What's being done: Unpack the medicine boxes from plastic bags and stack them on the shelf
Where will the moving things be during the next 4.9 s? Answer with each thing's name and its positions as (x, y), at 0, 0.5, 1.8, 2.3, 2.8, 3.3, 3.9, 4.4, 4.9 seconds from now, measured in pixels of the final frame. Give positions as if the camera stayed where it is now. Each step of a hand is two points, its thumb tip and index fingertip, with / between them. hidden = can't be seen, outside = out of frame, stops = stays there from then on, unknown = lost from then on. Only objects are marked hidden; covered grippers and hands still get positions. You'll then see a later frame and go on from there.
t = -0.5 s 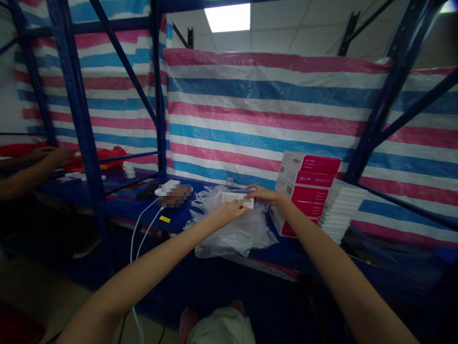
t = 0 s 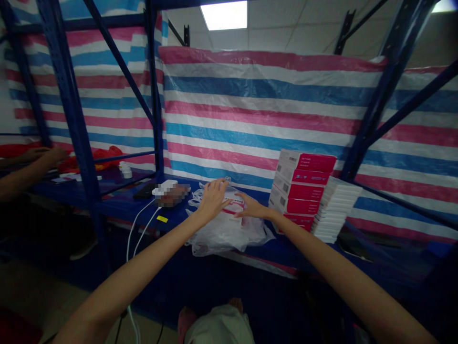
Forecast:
left hand: (231, 199)/(228, 186) (205, 194)/(204, 192) (228, 187)/(230, 186) (233, 196)/(232, 184) (227, 193)/(226, 199) (228, 196)/(229, 195) (208, 197)/(208, 199) (212, 197)/(218, 191) (213, 205)/(215, 200)
right hand: (236, 214)/(234, 195) (257, 207)/(257, 211) unknown

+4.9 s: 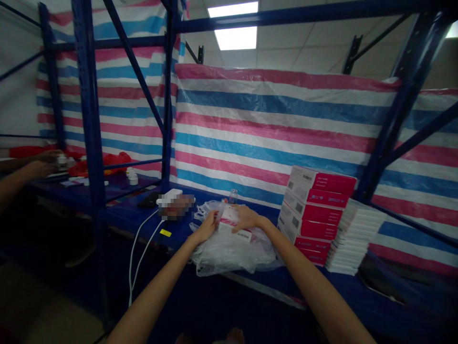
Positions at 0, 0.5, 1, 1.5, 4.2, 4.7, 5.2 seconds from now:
white and pink medicine box: (235, 224) (252, 194) (260, 207) (265, 207) stops
translucent plastic bag: (233, 222) (254, 194) (260, 207) (266, 207) stops
translucent plastic bag: hidden (229, 231) (229, 231) (229, 231) (240, 238) (243, 227) (243, 234)
left hand: (219, 220)/(220, 214) (220, 227)/(222, 220) (218, 225)/(217, 209) (218, 210)/(216, 211) (236, 251)/(234, 234) unknown
right hand: (233, 235)/(230, 206) (248, 196)/(262, 182) (253, 206)/(269, 200) (221, 227)/(222, 226) (243, 243)/(238, 240) (275, 237)/(262, 233) (269, 240)/(261, 240)

